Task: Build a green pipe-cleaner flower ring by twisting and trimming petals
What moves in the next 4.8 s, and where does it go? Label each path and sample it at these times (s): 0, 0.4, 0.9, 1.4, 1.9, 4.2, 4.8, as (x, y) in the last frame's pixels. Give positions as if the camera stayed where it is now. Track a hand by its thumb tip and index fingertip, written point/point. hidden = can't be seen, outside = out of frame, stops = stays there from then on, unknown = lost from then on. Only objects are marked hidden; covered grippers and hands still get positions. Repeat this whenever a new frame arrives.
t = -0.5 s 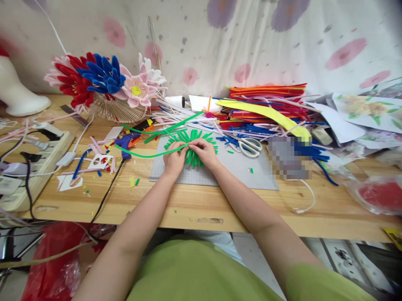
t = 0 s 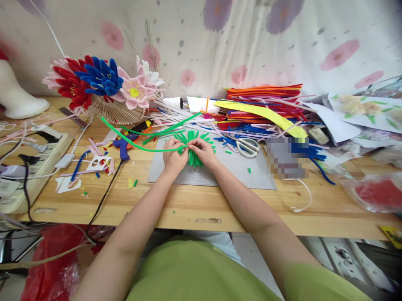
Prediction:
left hand: (188, 147)/(186, 149) (190, 148)/(187, 148) (186, 151)/(184, 152) (185, 147)/(182, 148) (185, 145)/(180, 146) (187, 156)/(184, 156) unknown
right hand: (187, 144)/(187, 146) (189, 148)/(189, 146) (182, 163)/(179, 162) (183, 162)/(181, 161) (186, 157)/(189, 160) (183, 151)/(186, 153) (185, 151)/(181, 149)

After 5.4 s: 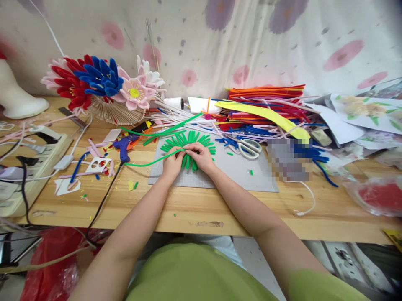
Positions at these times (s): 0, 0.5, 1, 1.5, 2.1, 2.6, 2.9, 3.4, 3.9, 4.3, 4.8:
left hand: (185, 151)/(183, 151) (187, 152)/(186, 148) (187, 149)/(185, 154) (187, 149)/(184, 154) (186, 150)/(185, 159) (187, 142)/(187, 153) (188, 139)/(190, 153) (192, 148)/(188, 149) (193, 154)/(188, 147) (189, 152)/(183, 146) (194, 148)/(185, 147)
right hand: (186, 150)/(183, 149) (188, 150)/(183, 150) (187, 151)/(185, 151) (188, 151)/(186, 152) (188, 151)/(188, 152) (189, 154)/(187, 153) (187, 155)/(185, 153) (189, 154)/(185, 152) (192, 149)/(189, 151) (193, 148)/(192, 150) (192, 146)/(193, 148)

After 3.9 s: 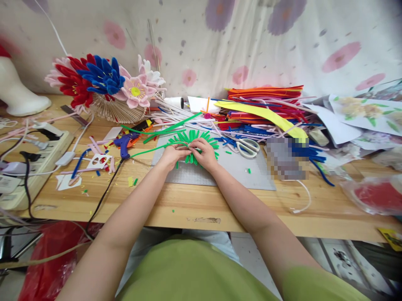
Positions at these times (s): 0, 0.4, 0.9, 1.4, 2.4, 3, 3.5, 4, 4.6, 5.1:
white-handled scissors: (244, 146) (244, 146) (244, 146) (244, 146) (244, 146) (244, 146) (244, 146) (243, 146) (252, 153) (247, 145)
left hand: (192, 152)/(187, 145) (188, 150)/(182, 144) (192, 146)/(184, 145) (191, 151)/(187, 148) (188, 147)/(189, 147) (188, 152)/(181, 152) (190, 146)/(185, 151) (183, 144)/(182, 147) (182, 144)/(179, 149) (177, 140)/(174, 144)
right hand: (190, 148)/(188, 149) (191, 147)/(191, 148) (191, 145)/(192, 146) (188, 146)/(190, 148) (189, 147)/(189, 150) (187, 152)/(186, 154) (189, 149)/(188, 152) (243, 144)/(243, 140) (251, 155)/(254, 152) (241, 151)/(242, 152)

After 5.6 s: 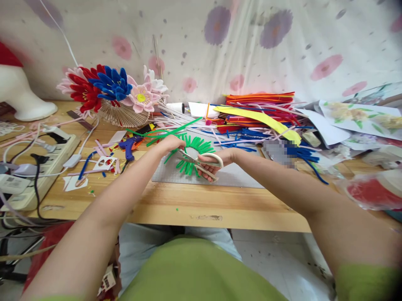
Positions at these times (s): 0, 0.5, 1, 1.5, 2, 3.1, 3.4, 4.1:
white-handled scissors: (202, 164) (205, 164) (224, 155) (207, 151) (201, 146) (193, 154) stops
left hand: (185, 146)/(183, 148) (189, 147)/(183, 151) (187, 145)/(184, 147) (189, 149)/(185, 156) (186, 144)/(177, 148) (178, 146)/(179, 151) (181, 148)/(181, 150) (172, 147)/(179, 148)
right hand: (197, 155)/(202, 175) (195, 156)/(203, 174) (220, 155)/(224, 164) (196, 153)/(203, 155) (190, 145)/(195, 149) (189, 159)/(195, 148) (187, 163)/(193, 149) (191, 159)/(194, 148)

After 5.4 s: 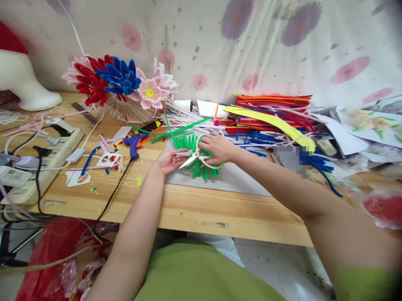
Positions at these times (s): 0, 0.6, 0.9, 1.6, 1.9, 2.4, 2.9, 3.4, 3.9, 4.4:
white-handled scissors: (200, 156) (200, 155) (222, 143) (252, 153) stops
left hand: (181, 152)/(189, 149) (181, 153)/(190, 149) (182, 149)/(188, 148) (200, 155)/(199, 150) (190, 152)/(186, 154) (192, 164)/(186, 159) (191, 159)/(189, 153) (187, 162)/(182, 156) (187, 155)/(183, 151) (171, 144)/(176, 142)
right hand: (201, 165)/(199, 150) (200, 162)/(204, 153) (218, 141)/(225, 139) (213, 156)/(211, 151) (197, 162)/(196, 157) (194, 178)/(193, 154) (198, 167)/(199, 149) (192, 162)/(195, 148) (195, 169)/(196, 151) (196, 166)/(196, 148)

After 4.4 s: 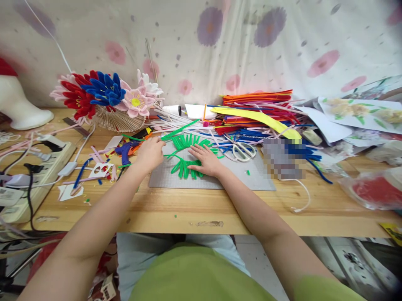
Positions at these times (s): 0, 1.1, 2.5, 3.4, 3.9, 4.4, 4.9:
left hand: (161, 149)/(166, 147) (177, 164)/(181, 167) (189, 148)/(193, 145) (189, 152)/(186, 143) (189, 153)/(185, 142) (187, 153)/(186, 144) (187, 153)/(186, 146)
right hand: (188, 168)/(187, 151) (194, 158)/(195, 147) (187, 158)/(193, 142) (189, 154)/(200, 140) (195, 148)/(202, 135) (223, 136)/(221, 131) (192, 153)/(198, 142)

